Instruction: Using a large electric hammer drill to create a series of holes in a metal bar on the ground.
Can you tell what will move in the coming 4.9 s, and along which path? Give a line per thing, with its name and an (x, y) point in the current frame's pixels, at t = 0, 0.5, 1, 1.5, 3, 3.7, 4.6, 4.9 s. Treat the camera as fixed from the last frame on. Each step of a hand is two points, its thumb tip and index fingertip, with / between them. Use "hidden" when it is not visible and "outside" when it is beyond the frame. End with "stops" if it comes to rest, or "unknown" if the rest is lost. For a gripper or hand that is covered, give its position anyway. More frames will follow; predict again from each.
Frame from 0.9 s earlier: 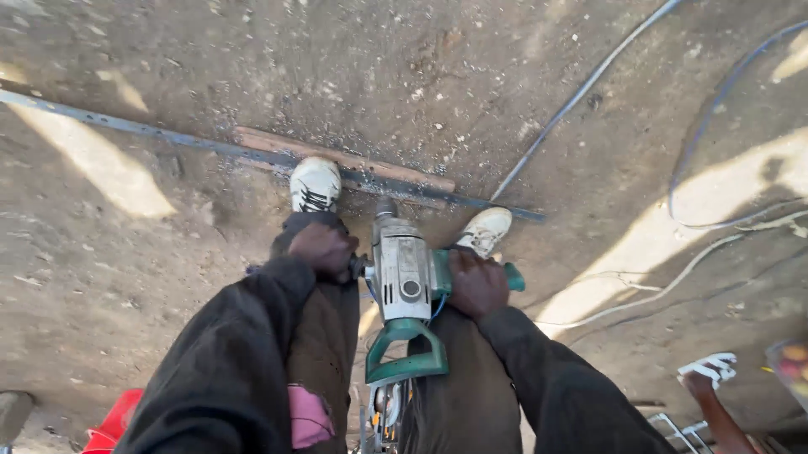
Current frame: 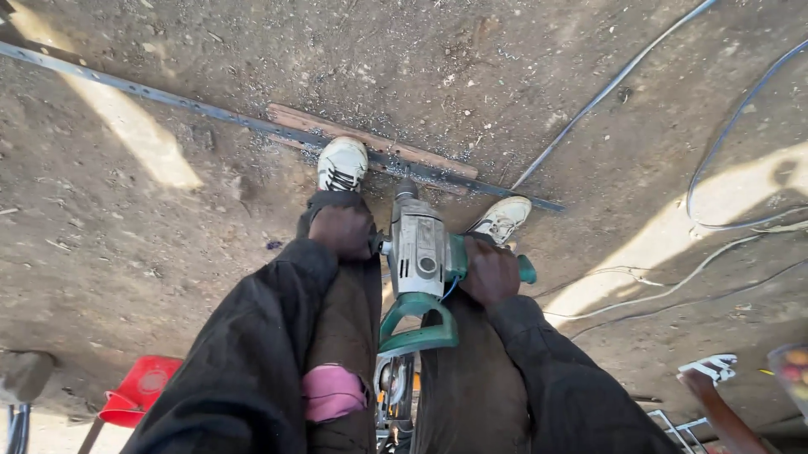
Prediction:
large grey and green electric hammer drill: (420, 251) (422, 251) (419, 272) (413, 253) stops
left hand: (370, 246)/(363, 236) (365, 248)/(359, 237) (363, 264)/(353, 247) (360, 249)/(348, 241) (362, 247)/(359, 224) stops
right hand: (458, 262)/(469, 242) (462, 264)/(469, 236) (470, 279)/(474, 253) (458, 264)/(460, 245) stops

